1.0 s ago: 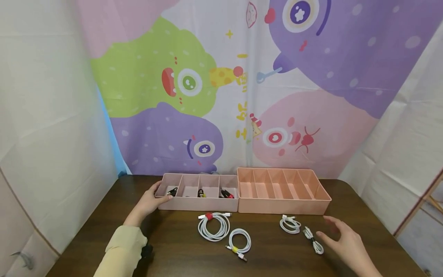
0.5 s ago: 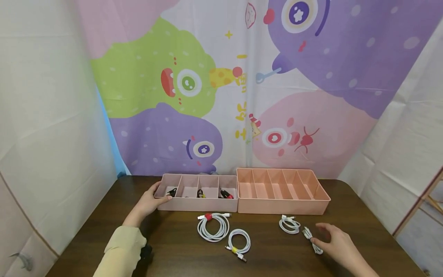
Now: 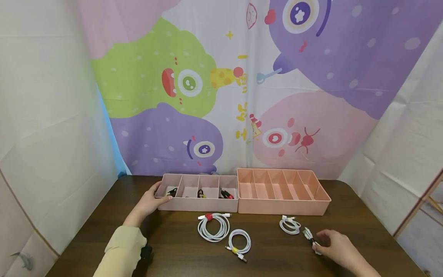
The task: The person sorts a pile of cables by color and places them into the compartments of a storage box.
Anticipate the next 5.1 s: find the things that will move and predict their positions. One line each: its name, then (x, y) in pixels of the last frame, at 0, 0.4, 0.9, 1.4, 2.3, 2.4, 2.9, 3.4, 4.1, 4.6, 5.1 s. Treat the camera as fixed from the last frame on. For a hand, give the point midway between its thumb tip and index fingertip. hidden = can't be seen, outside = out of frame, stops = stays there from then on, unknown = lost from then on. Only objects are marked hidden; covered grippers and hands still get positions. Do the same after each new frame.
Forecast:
white cable with black tie: (312, 240) (312, 240) (312, 240) (314, 239) (313, 237) (312, 236) (312, 234) (311, 229) (310, 216) (309, 208) (306, 199)
right hand: (307, 236) (307, 243) (308, 244) (311, 243) (310, 237) (310, 235) (309, 228) (309, 222) (308, 212) (307, 204) (303, 196)

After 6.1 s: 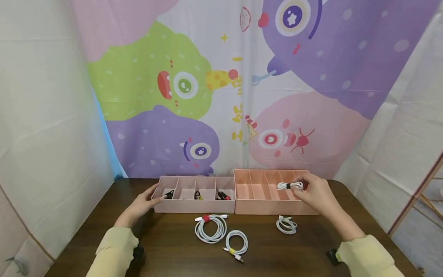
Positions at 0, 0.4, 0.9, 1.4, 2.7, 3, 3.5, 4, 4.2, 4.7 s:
white cable with black tie: (289, 185) (281, 182) (274, 181) (267, 183) (255, 192) (254, 193) (248, 194) (242, 194) stops
right hand: (288, 184) (280, 181) (273, 180) (265, 181) (248, 189) (248, 191) (247, 191) (249, 189) (250, 188) (256, 184)

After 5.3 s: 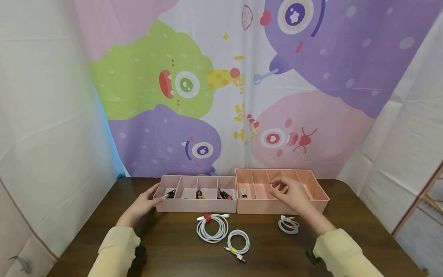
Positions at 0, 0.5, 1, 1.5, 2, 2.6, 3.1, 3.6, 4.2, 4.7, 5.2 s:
right hand: (265, 185) (272, 186) (278, 190) (281, 193) (282, 202) (284, 208) (287, 214) (288, 220) stops

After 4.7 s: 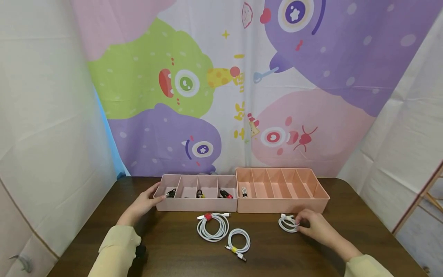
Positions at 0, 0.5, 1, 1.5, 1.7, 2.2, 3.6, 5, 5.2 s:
small plain white coiled cable: (289, 223) (289, 222) (289, 222) (289, 220) (288, 218) (286, 213) (281, 188) (266, 184) (265, 184)
right hand: (291, 222) (289, 221) (289, 217) (288, 214) (288, 212) (286, 207) (282, 183) (267, 180) (265, 181)

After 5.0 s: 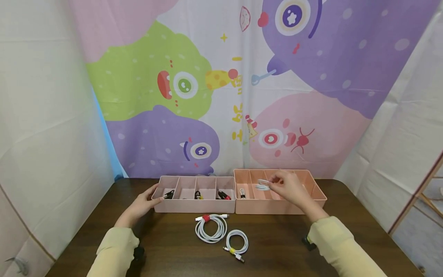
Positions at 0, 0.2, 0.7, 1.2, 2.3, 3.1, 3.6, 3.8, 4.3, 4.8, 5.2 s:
small plain white coiled cable: (264, 185) (262, 185) (261, 189) (262, 193) (258, 194) stops
right hand: (265, 181) (263, 182) (261, 185) (261, 188) (260, 190) (260, 187) (259, 189) (258, 190) (256, 194) (252, 200) (247, 205)

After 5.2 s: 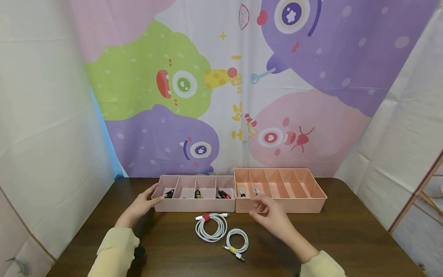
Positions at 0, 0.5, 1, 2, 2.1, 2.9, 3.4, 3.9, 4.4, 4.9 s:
white coiled cable with yellow tie: (237, 242) (237, 242) (237, 242) (237, 242) (237, 242) (238, 242) (239, 242) (241, 240) (243, 235) (248, 229)
right hand: (247, 204) (244, 209) (240, 217) (237, 224) (237, 225) (237, 227) (237, 225) (239, 225) (242, 221) (246, 216)

